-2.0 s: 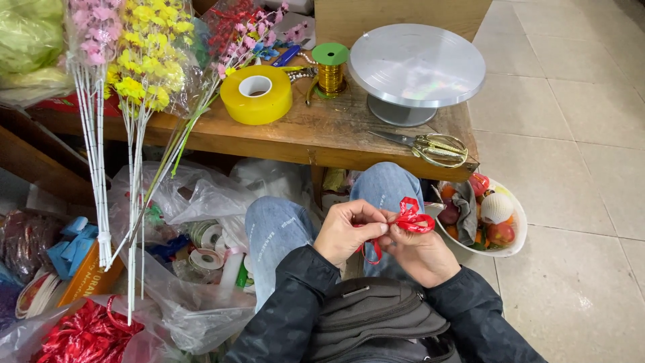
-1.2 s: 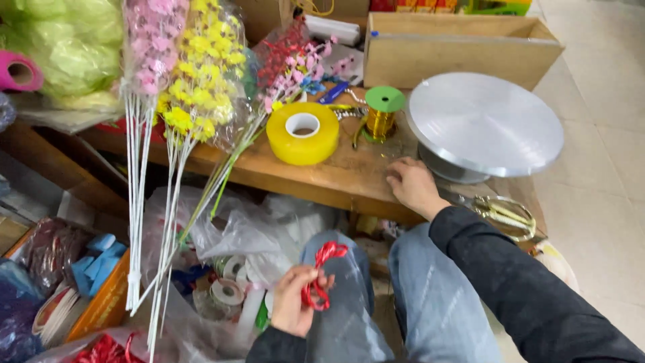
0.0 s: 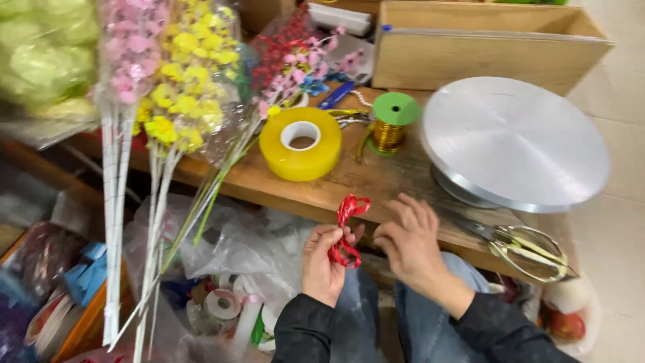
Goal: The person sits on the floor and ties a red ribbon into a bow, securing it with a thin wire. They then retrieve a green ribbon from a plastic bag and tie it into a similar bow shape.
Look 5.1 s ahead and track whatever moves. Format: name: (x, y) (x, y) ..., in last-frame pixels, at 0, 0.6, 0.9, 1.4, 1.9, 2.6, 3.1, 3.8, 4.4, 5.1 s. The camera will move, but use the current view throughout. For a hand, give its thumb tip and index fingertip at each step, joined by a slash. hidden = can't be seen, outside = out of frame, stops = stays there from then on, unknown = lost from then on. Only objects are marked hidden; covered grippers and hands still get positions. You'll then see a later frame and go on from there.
red ribbon bow: (347, 230) (331, 244) (330, 245) (330, 248) (328, 248) (382, 267) (390, 282) (390, 286) (381, 295) (405, 281)
gold-handled scissors: (507, 242) (502, 238) (499, 245) (447, 248) (447, 210) (455, 215) stops
thin gold wire piece: hidden hidden hidden hidden (350, 236) (402, 267) (396, 277) (381, 280) (393, 302) (409, 293)
left hand: (338, 233)/(335, 236) (326, 243)/(323, 245) (325, 244)/(322, 245) (324, 249)/(321, 251) (324, 249)/(321, 250) (373, 275)/(369, 271) (382, 280)/(381, 280) (381, 283)/(379, 283) (387, 295)/(387, 298) (389, 292)/(401, 286)
right hand: (378, 237)/(379, 238) (508, 273)/(512, 237) (514, 270)/(508, 251) (451, 251)/(453, 268) (454, 231)/(463, 206) (414, 264)/(410, 262) (412, 289)/(407, 279) (408, 296)/(402, 287) (396, 297)/(388, 287) (420, 298)/(415, 292)

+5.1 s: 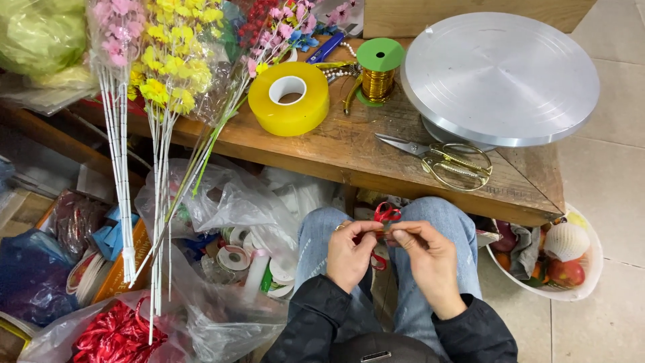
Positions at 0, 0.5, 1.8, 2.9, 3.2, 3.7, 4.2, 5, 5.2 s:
red ribbon bow: (383, 222) (384, 239) (378, 218) (390, 252) (394, 263) (376, 245) (368, 242) (377, 255) (370, 245)
thin gold wire piece: (387, 232) (394, 250) (407, 205) (402, 208) (395, 233) (400, 242) (404, 251) hidden hidden
left hand: (370, 234)/(382, 227) (378, 241)/(387, 230) (381, 240)/(392, 232) (394, 241)/(393, 242) (381, 251)/(384, 256) (383, 244)/(382, 242) (376, 239)/(370, 245) (386, 254)/(389, 246) (378, 247)/(375, 236)
right hand: (395, 235)/(391, 229) (387, 244)/(382, 239) (399, 213)/(400, 220) (395, 219)/(393, 225) (400, 240)/(395, 232) (390, 245)/(392, 246) (418, 231)/(417, 231) (396, 246)/(394, 255) (405, 231)/(394, 225)

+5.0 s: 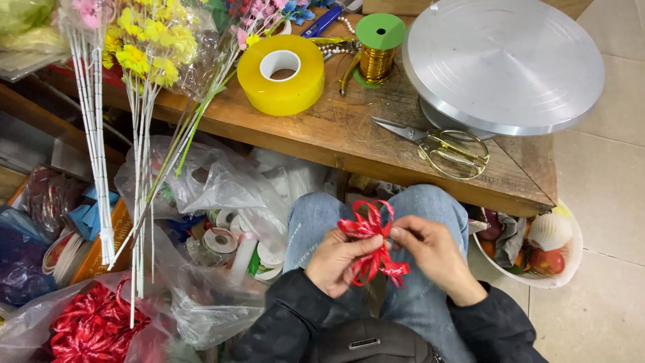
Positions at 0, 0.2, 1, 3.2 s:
left hand: (381, 239)/(384, 231) (373, 232)/(370, 221) (364, 233)/(363, 228) outside
right hand: (391, 232)/(388, 240) (401, 217)/(390, 210) (388, 221)/(389, 217) (394, 221)/(387, 210)

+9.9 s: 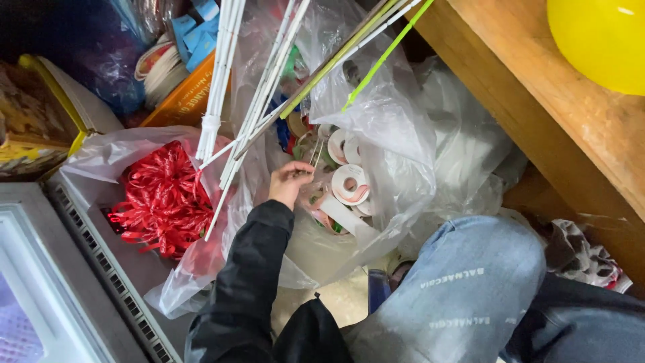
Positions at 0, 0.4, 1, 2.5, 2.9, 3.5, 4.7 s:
white ribbon spool: (315, 156) (315, 164) (432, 248) (228, 191) (228, 187) (565, 327) outside
green ribbon: hidden (308, 174) outside outside outside outside outside
left hand: (315, 179)/(313, 167) (309, 194)/(301, 187) outside/(405, 288) (151, 205)/(173, 175) (167, 193)/(185, 166) outside outside

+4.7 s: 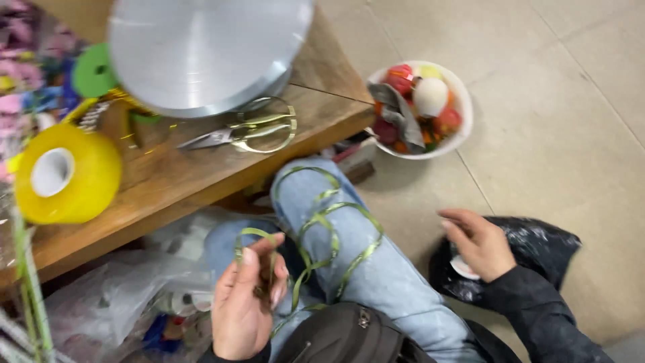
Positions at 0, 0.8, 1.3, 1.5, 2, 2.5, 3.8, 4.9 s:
green ribbon: (321, 237) (11, 246) (44, 299) (76, 278) outside outside (200, 351) (223, 311)
right hand: (446, 228)/(441, 218) (301, 91)/(284, 87) (342, 104)/(334, 105) (366, 86)/(353, 82) outside (278, 328)/(229, 296) (206, 352)/(184, 325) (241, 297)/(221, 296)

